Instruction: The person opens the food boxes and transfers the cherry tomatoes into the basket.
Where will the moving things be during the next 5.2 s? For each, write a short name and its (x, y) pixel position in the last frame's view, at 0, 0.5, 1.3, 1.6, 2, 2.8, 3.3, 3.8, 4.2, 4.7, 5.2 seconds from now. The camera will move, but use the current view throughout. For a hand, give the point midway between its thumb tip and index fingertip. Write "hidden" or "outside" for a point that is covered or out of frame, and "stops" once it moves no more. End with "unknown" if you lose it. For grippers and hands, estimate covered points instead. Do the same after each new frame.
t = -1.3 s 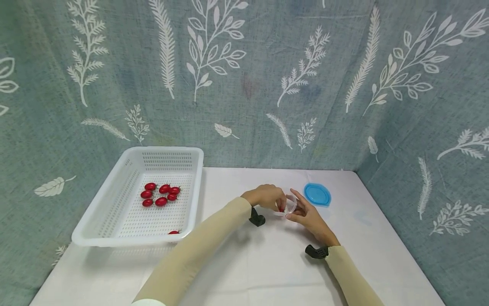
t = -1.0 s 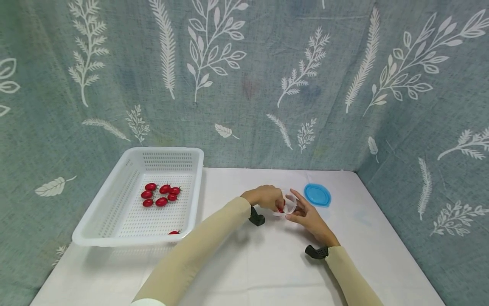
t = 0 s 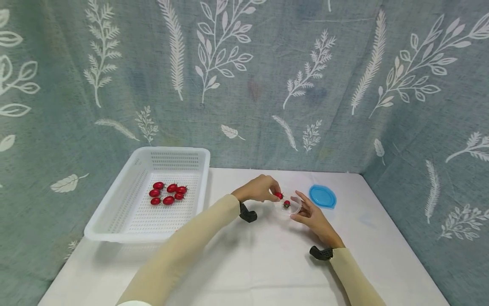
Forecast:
red cherry tomato: (279, 196) (268, 187) (242, 179) (233, 179) (216, 181) (184, 187) (179, 192) (177, 204) stops
left hand: (271, 199) (261, 191) (236, 183) (226, 182) (208, 183) (177, 190) (172, 195) (170, 200) (181, 186) (211, 178) (241, 183)

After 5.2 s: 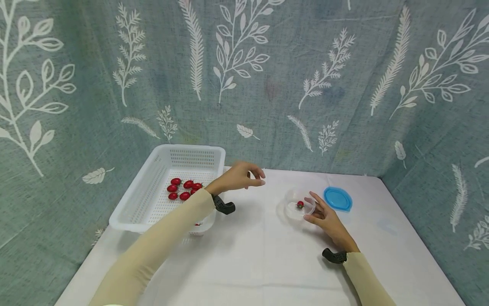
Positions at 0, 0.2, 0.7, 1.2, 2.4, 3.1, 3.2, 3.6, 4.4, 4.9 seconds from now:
red cherry tomato: (300, 205) (300, 205) (300, 205) (300, 205) (300, 209) (301, 210) (301, 210) (300, 210) (298, 199) (287, 191)
left hand: (255, 181) (265, 185) (283, 194) (292, 198) (290, 208) (291, 210) (290, 210) (290, 210) (288, 200) (278, 194)

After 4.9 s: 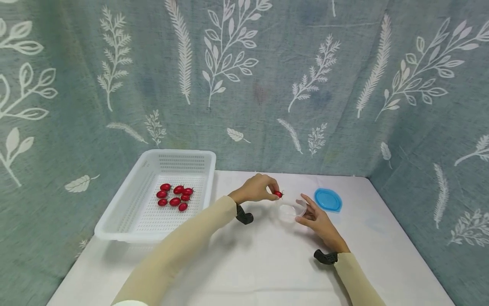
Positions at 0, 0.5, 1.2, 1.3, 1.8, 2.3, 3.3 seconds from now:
red cherry tomato: (278, 194) (267, 187) (247, 180) (242, 180) (214, 179) (194, 181) (174, 190)
left hand: (269, 197) (259, 190) (239, 184) (235, 183) (207, 181) (188, 184) (167, 192)

